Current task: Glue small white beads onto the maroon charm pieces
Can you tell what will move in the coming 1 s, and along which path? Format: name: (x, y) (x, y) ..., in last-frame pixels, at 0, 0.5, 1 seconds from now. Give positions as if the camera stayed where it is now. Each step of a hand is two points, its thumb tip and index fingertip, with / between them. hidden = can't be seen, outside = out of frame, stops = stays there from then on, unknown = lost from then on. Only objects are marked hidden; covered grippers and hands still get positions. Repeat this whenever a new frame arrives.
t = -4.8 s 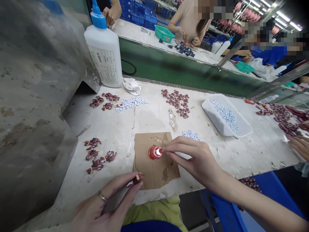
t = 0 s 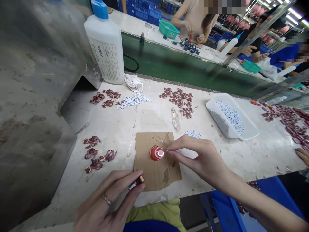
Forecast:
maroon charm piece: (138, 182) (146, 177) (154, 179)
small white bead: (167, 151) (163, 153) (159, 176)
left hand: (137, 184)/(141, 176) (145, 180)/(146, 174) (149, 184)/(154, 177)
right hand: (172, 153)/(168, 155) (170, 155)/(162, 156) (164, 181)/(158, 182)

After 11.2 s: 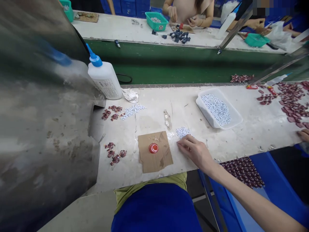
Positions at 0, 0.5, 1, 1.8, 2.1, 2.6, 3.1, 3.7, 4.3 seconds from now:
maroon charm piece: hidden (130, 179) (129, 166) (135, 168) (135, 167) (137, 167) (138, 166) (148, 167) (149, 170)
small white bead: (177, 143) (158, 148) (157, 147) hidden hidden hidden hidden hidden hidden
small white bead: hidden hidden hidden hidden (177, 146) (161, 148) (156, 150) (151, 166) (151, 169)
right hand: (180, 144)/(178, 145) (162, 149)/(158, 149) (160, 148)/(157, 149) (180, 148)/(175, 148) (181, 147)/(178, 148) (164, 148)/(163, 150) (161, 152)/(157, 154) (156, 169)/(151, 169) (158, 174)/(150, 173)

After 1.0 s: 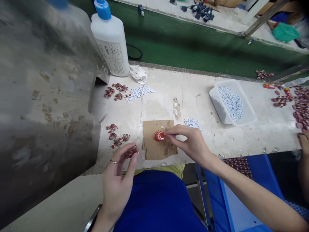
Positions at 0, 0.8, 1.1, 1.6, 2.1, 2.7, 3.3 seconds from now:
maroon charm piece: (132, 151) (139, 153) (139, 152) (141, 152) (144, 152) (156, 154) (159, 157)
small white bead: hidden hidden (184, 136) (168, 135) (164, 137) (160, 153) (161, 156)
left hand: (136, 156)/(134, 145) (141, 155)/(142, 150) (141, 156)/(141, 150) (142, 157)/(141, 150) (146, 156)/(146, 149) (155, 158)/(157, 151) (159, 161)/(160, 155)
right hand: (168, 135)/(164, 136) (187, 138)/(181, 138) (188, 138)/(184, 139) (172, 136)/(170, 138) (169, 140)/(165, 141) (166, 157)/(161, 157) (169, 162)/(161, 160)

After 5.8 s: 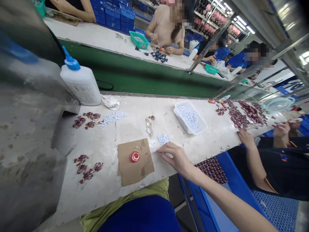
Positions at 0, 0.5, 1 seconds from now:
maroon charm piece: hidden (114, 196) (122, 187)
small white bead: (156, 151) (139, 157) (139, 163)
right hand: (161, 153)/(156, 153) (143, 157)/(139, 159) (143, 165)/(140, 166)

